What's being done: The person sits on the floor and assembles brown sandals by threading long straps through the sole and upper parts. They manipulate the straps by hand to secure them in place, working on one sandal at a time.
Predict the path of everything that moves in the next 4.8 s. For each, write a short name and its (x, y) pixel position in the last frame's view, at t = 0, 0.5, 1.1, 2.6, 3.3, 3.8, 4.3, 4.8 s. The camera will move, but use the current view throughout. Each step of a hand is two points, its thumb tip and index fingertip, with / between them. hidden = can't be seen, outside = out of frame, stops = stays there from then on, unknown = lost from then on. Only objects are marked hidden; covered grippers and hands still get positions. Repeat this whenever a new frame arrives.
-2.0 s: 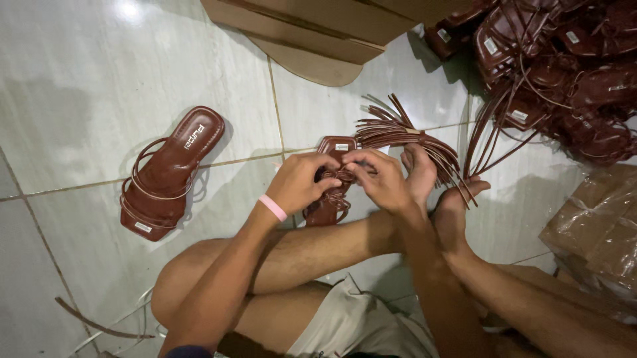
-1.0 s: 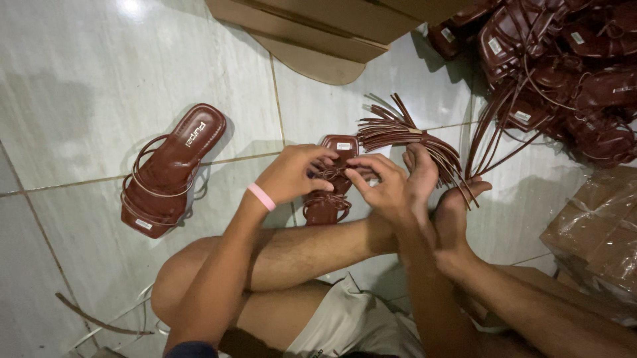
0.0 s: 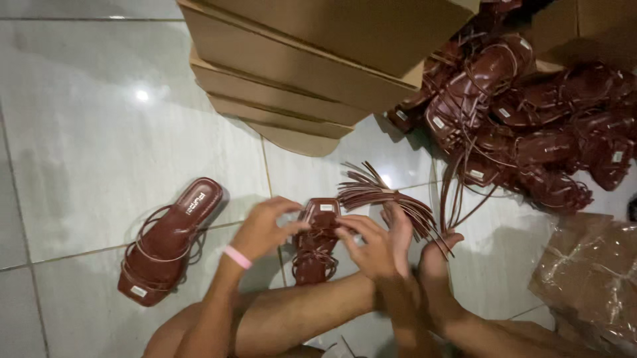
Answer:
brown strappy sandal: (168, 242) (142, 247) (212, 207) hidden (319, 240) (304, 230) stops
long thin brown strap: hidden hidden (445, 190) (429, 187) (425, 181) (393, 179) (344, 201) (349, 189)
left hand: (305, 219)/(299, 204) (220, 171)/(203, 159) (273, 224)/(281, 192) (431, 191)/(455, 207) (437, 205)/(455, 210) (298, 187)/(296, 157) (311, 198)/(314, 196) (299, 210)/(319, 181)
right hand: (345, 227)/(346, 218) (406, 194)/(416, 180) (457, 206)/(460, 203) (439, 181)/(426, 174) (429, 179)/(419, 172) (400, 205)/(387, 201) (382, 212)/(369, 207) (394, 181)/(389, 173)

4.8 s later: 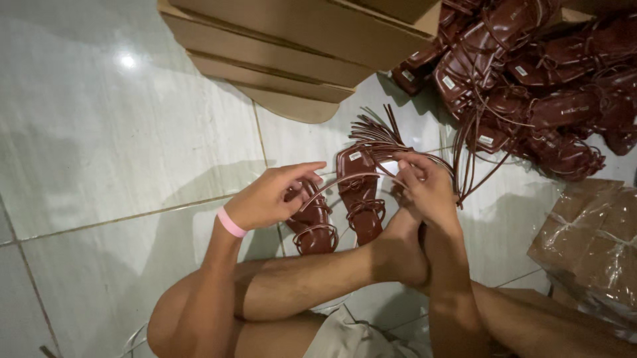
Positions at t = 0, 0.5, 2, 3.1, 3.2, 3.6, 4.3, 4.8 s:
long thin brown strap: (353, 176) (360, 181) (329, 176) (320, 204) (323, 202) (333, 249) (351, 260) (362, 256)
left hand: (302, 199)/(322, 168) (319, 209)/(325, 194) (302, 235)/(305, 222) (318, 241)/(316, 240) (321, 242)/(319, 238) (316, 246)/(324, 240) (322, 243)/(325, 235) (319, 230)/(319, 222)
right hand: (401, 168)/(396, 159) (399, 160)/(393, 153) (323, 198)/(324, 189) (321, 208)/(321, 202) (326, 211)/(321, 207) (334, 243)/(328, 232) (342, 246)/(334, 234) (347, 236)/(340, 232)

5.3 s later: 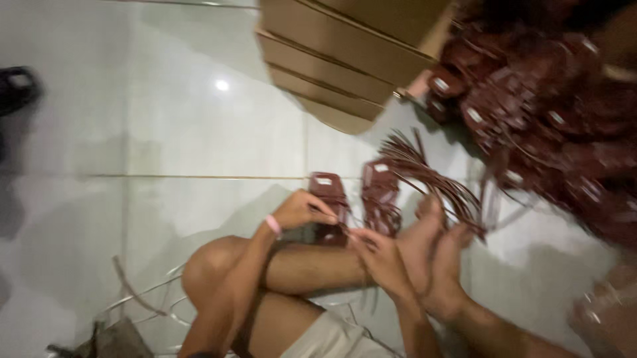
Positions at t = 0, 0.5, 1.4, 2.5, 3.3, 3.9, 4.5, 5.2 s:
brown strappy sandal: (328, 208) (324, 218) (319, 219) (321, 212) (321, 213) (322, 213) (325, 215) (329, 217)
long thin brown strap: (356, 249) (355, 251) (355, 262) (328, 244) (328, 232) (327, 241) (352, 269) (360, 261)
left hand: (332, 221)/(332, 217) (332, 231)/(334, 228) (328, 235)/(329, 233) (331, 227)/(327, 227) (330, 227)/(328, 227) (329, 231)/(327, 230) (328, 229)/(325, 228) (335, 234)/(339, 219)
right hand: (354, 241)/(349, 236) (359, 250)/(353, 244) (337, 277)/(338, 268) (312, 246)/(312, 241) (328, 239)/(335, 229) (341, 236)/(342, 234) (385, 317)/(383, 316) (384, 285)/(381, 281)

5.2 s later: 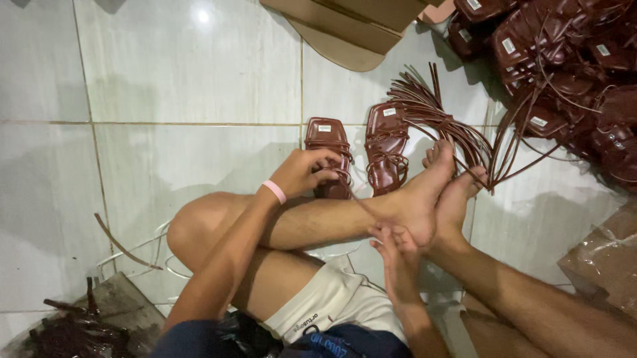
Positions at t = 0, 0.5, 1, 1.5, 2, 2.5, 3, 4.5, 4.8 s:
long thin brown strap: (362, 207) (357, 184) (356, 187) (352, 188) (350, 172) (339, 174) (336, 168) (333, 175) (331, 172)
left hand: (336, 179)/(340, 163) (336, 181)/(340, 168) (334, 179)/(337, 169) (333, 183)/(336, 168) (332, 178)/(333, 164) (332, 177)/(336, 164) (328, 173)/(333, 156) (326, 180)/(328, 172) (319, 179)/(325, 170)
right hand: (388, 230)/(383, 226) (353, 186)/(346, 180) (349, 191)/(344, 189) (360, 191)/(354, 184) (358, 171)/(358, 164) (348, 176)/(348, 171) (341, 174)/(341, 152) (338, 178)/(338, 164) (335, 178)/(338, 166)

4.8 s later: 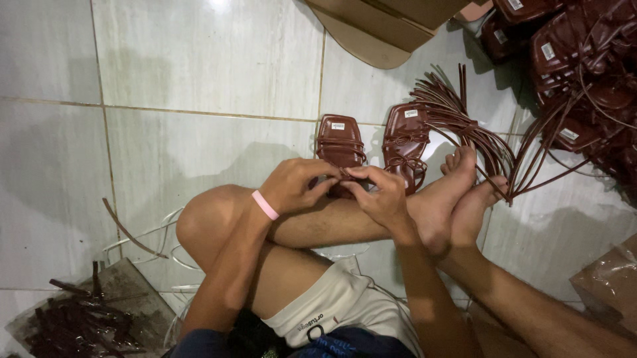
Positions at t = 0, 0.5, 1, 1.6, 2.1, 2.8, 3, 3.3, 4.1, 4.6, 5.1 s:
left hand: (331, 183)/(337, 175) (325, 185)/(334, 175) (334, 185)/(342, 178) (333, 184)/(339, 174) (336, 183)/(336, 179) (351, 179)/(352, 166) (345, 185)/(341, 172) (344, 192)/(337, 176) (339, 181)/(338, 173) (339, 173)/(337, 174) (337, 172)/(335, 155)
right hand: (347, 182)/(351, 169) (347, 181)/(352, 169) (347, 183)/(350, 169) (362, 185)/(359, 171) (363, 184)/(357, 172) (357, 178)/(355, 170) (357, 181)/(353, 173) (357, 181)/(354, 176) (347, 192)/(350, 168) (342, 181)/(348, 173) (346, 188)/(351, 163)

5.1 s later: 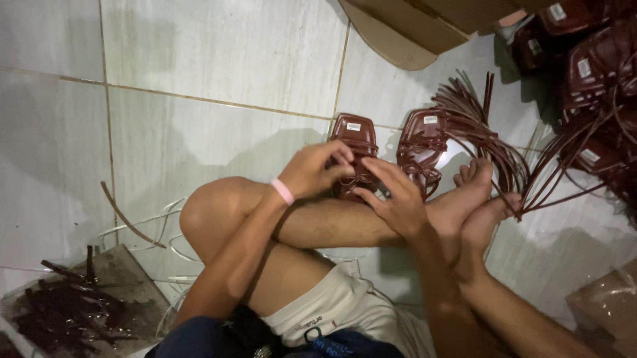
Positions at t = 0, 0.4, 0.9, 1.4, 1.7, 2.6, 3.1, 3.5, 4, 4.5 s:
left hand: (351, 173)/(349, 155) (361, 181)/(361, 164) (360, 177)/(359, 170) (363, 185)/(363, 166) (364, 179)/(366, 166) (342, 188)/(360, 165) (348, 201)/(358, 175) (351, 191)/(363, 179) (353, 203)/(366, 175) (352, 198)/(366, 175)
right hand: (359, 190)/(366, 165) (367, 181)/(364, 172) (375, 186)/(374, 172) (370, 189)/(370, 179) (372, 184)/(368, 178) (389, 182)/(388, 163) (373, 185)/(367, 176) (370, 189)/(364, 179) (372, 182)/(368, 174) (372, 172)/(369, 169)

